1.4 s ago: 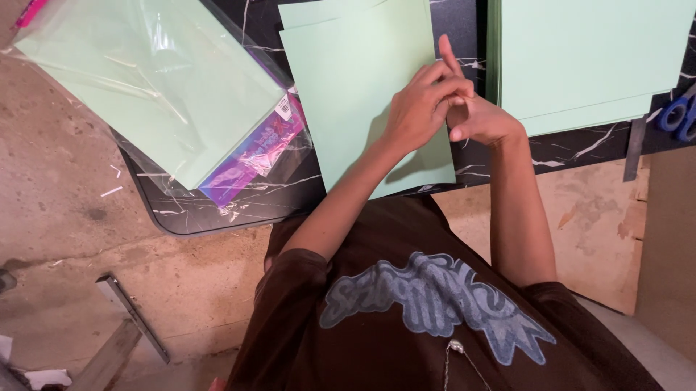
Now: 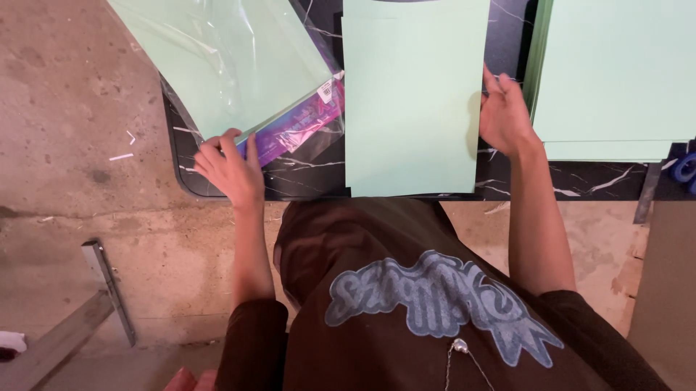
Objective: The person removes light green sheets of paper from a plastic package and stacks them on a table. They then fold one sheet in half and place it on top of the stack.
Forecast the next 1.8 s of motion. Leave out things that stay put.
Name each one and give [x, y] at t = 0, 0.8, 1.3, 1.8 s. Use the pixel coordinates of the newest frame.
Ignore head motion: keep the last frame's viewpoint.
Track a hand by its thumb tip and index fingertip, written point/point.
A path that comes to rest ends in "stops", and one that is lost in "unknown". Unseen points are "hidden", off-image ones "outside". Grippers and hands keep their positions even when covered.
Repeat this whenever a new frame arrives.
light green paper sheet: [226, 56] [224, 58] [240, 73] [402, 144]
light green paper sheet: [413, 100] [413, 96] [420, 87] [400, 11]
left hand: [251, 137]/[236, 130] [248, 141]/[245, 132] [258, 166]/[250, 161] [325, 33]/[317, 29]
right hand: [501, 75]/[475, 62] [519, 69]/[477, 59] [477, 86]/[475, 61] [530, 55]/[469, 63]

